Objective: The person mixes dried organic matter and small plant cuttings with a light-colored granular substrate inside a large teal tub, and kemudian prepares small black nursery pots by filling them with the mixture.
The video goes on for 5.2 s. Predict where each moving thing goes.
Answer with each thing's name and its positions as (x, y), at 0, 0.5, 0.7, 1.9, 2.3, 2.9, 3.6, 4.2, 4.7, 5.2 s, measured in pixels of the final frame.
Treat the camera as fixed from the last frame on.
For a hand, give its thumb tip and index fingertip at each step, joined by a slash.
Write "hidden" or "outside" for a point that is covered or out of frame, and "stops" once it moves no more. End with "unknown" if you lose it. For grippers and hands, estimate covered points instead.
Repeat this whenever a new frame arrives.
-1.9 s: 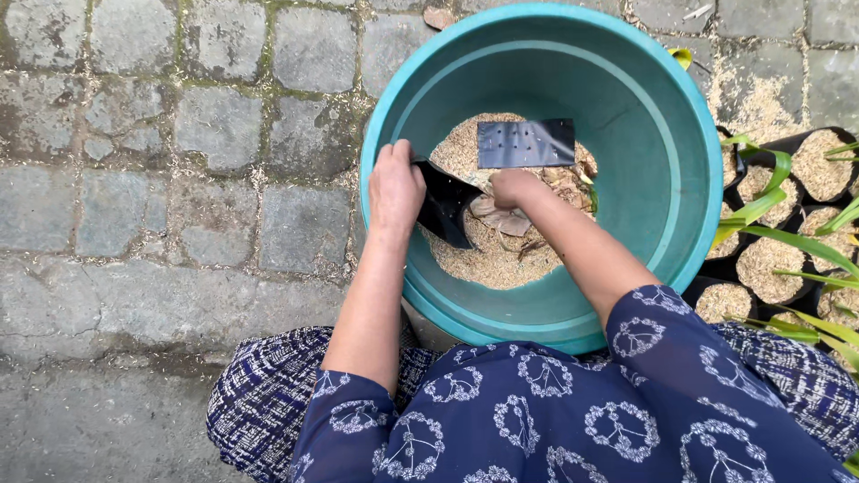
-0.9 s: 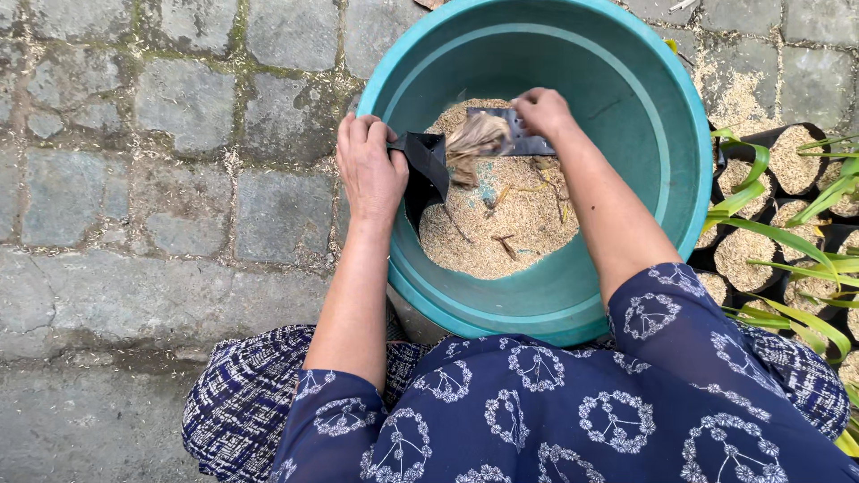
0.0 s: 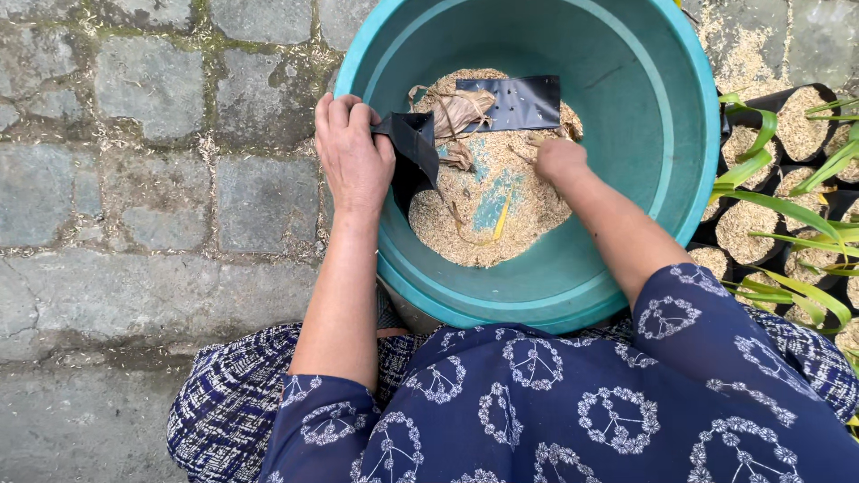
black plastic nursery bag: (412, 154) (410, 155) (410, 157) (409, 160) (433, 183) (442, 218) (469, 191) (452, 201) (446, 189) (460, 183)
left hand: (377, 135)/(375, 131) (369, 138)/(370, 127) (373, 136)/(372, 132) (374, 145)/(372, 134) (403, 164)/(408, 150) (409, 196)/(412, 191) (429, 195)/(445, 175) (428, 206)/(438, 170) (431, 197)/(438, 151) (434, 198)/(442, 154)
right hand: (536, 165)/(543, 167) (539, 96)/(544, 104) (548, 149)/(553, 158) (437, 247)/(422, 227) (486, 215)/(500, 204) (467, 282)/(472, 250) (520, 201)/(518, 191) (463, 153)/(461, 149) (453, 161)/(459, 153) (471, 163)/(471, 158)

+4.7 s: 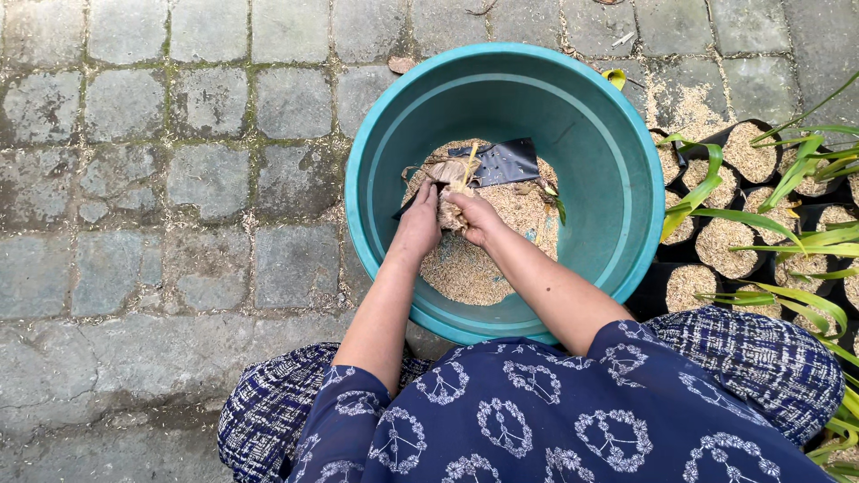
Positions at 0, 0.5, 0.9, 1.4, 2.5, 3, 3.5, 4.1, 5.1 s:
black plastic nursery bag: (443, 215) (454, 210) (454, 201) (432, 176) (448, 189) (448, 200) (448, 211) (450, 206) (451, 203)
left hand: (430, 222)/(433, 186) (433, 224)/(437, 188) (431, 229)/(444, 201) (414, 214)/(401, 180) (426, 210)/(425, 190) (425, 217)/(426, 198) stops
right hand: (448, 196)/(454, 191) (461, 193)/(462, 191) (468, 202)/(477, 209) (486, 176)/(473, 198) (488, 303)/(487, 291) (477, 224)/(469, 216) (464, 190)/(465, 187) (504, 254)/(503, 259) (444, 285)/(453, 265)

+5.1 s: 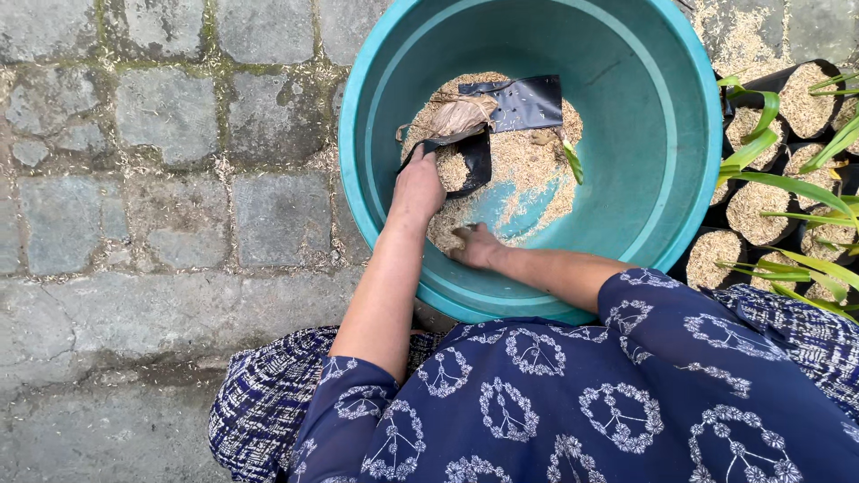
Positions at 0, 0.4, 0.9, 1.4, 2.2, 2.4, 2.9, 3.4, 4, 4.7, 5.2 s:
black plastic nursery bag: (458, 164) (457, 161) (460, 167) (452, 180) (467, 177) (456, 185) (492, 205) (486, 197) (482, 217) (481, 216) (486, 221)
left hand: (429, 184)/(432, 161) (426, 179)/(430, 158) (428, 183)/(430, 162) (439, 179)/(436, 161) (441, 179)/(440, 161) (444, 176)/(448, 171) (463, 197)/(474, 190) (476, 184)/(452, 191) (461, 200)/(460, 204) (463, 195)/(463, 201) (456, 189)/(456, 196)
right hand: (445, 253)/(454, 229) (485, 261)/(472, 248) (516, 142)/(510, 122) (448, 154)/(449, 132) (440, 171)/(438, 170) (434, 183)/(433, 183) (450, 226)/(456, 207) (468, 212)/(479, 208) (463, 231)/(465, 228) (460, 224)/(462, 225) (474, 222)/(482, 215)

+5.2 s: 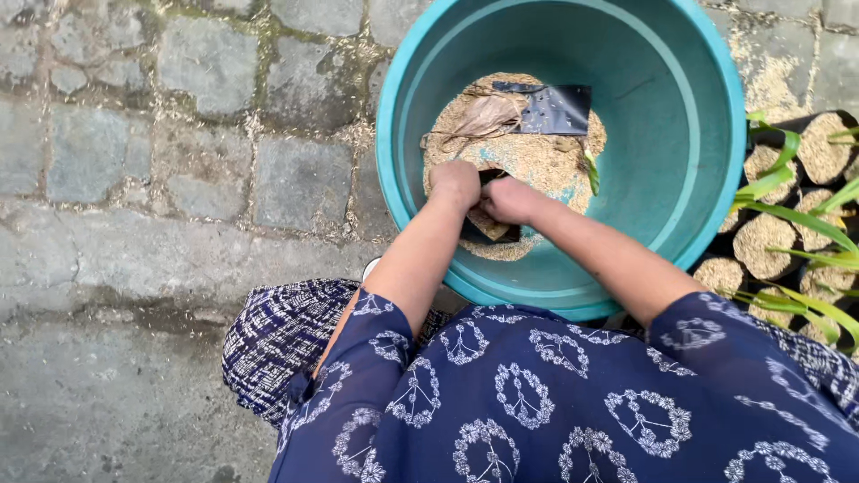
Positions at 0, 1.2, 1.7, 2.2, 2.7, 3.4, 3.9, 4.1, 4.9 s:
black plastic nursery bag: (491, 212) (469, 216) (470, 208) (477, 213) (470, 209) (479, 208) (463, 212) (454, 217) (485, 205)
left hand: (468, 176)/(466, 184) (469, 242)/(475, 216) (467, 233)/(470, 215) (474, 223)/(465, 219) (474, 221)/(469, 219) (448, 217)/(442, 216) (470, 226)/(471, 217) (469, 225)/(464, 219) (484, 218)/(442, 173)
right hand: (480, 211)/(488, 206) (494, 193)/(501, 185) (496, 186)/(502, 185) (505, 180)/(514, 179) (501, 182)/(494, 188) (511, 180)/(507, 177) (506, 182)/(500, 178) (493, 188)/(488, 186) (517, 163)/(534, 174)

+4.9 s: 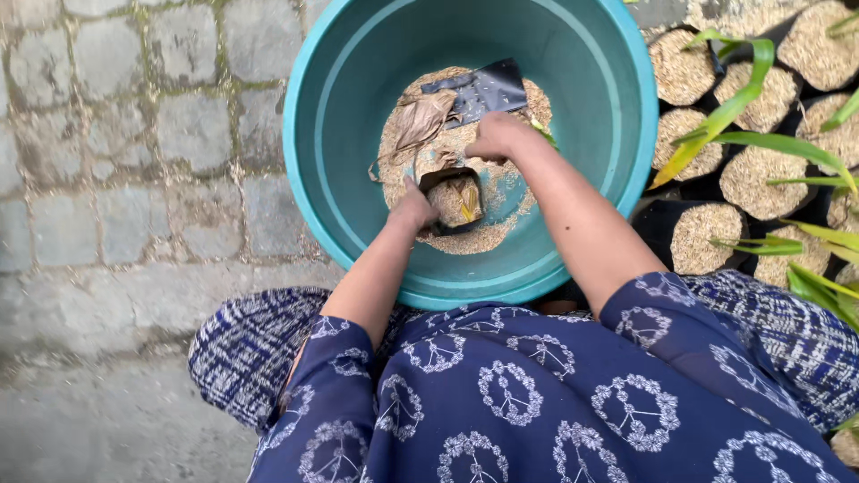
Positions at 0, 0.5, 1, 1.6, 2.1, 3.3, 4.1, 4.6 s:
black plastic nursery bag: (452, 201) (464, 209) (473, 207) (471, 214) (471, 213) (450, 205) (448, 198) (451, 195)
left hand: (450, 215)/(407, 178) (435, 198)/(410, 163) (423, 184)/(428, 184) (428, 184)/(433, 189) (425, 180)/(431, 186) (407, 182)/(386, 143) (430, 193)/(387, 173) (422, 180)/(411, 154)
right hand: (467, 156)/(491, 162) (452, 210)/(459, 211) (476, 217)/(478, 222) (466, 234)/(471, 225) (461, 224)/(468, 216) (489, 205)/(495, 213) (452, 159)/(460, 156) (436, 216)/(441, 211)

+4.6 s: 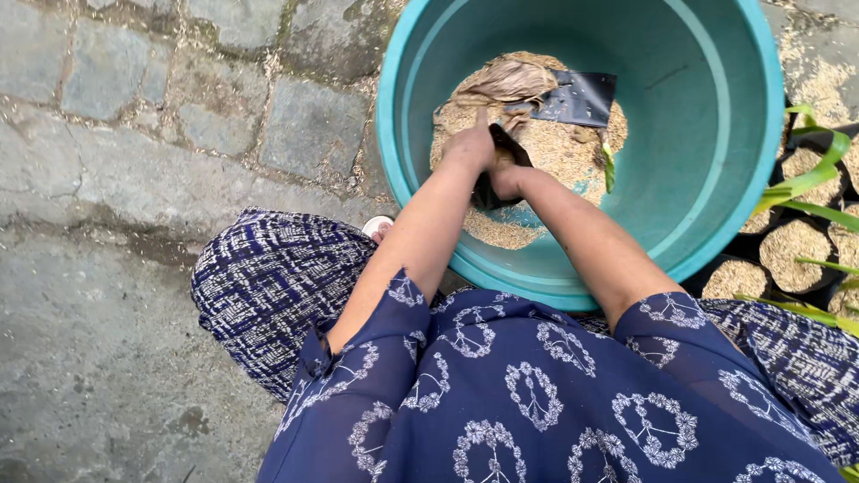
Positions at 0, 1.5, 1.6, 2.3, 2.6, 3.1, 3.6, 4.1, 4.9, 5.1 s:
black plastic nursery bag: (501, 168) (503, 194) (503, 193) (504, 193) (502, 188) (519, 174) (536, 178) stops
left hand: (485, 139)/(480, 109) (488, 140)/(490, 136) (486, 137)/(486, 131) (481, 163)/(478, 160) (478, 172)/(472, 163) (496, 156)/(494, 137) (504, 157)/(504, 152) (520, 160)/(521, 134) (510, 184)/(517, 172) (510, 186)/(519, 173)
right hand: (475, 183)/(478, 182) (484, 214)/(489, 199) (490, 211)/(493, 200) (516, 143)/(523, 151) (527, 184)/(539, 181) (528, 247)/(534, 250) (458, 239)/(462, 234) (515, 248)/(516, 242) (510, 261)/(508, 253) (545, 241)/(539, 235)

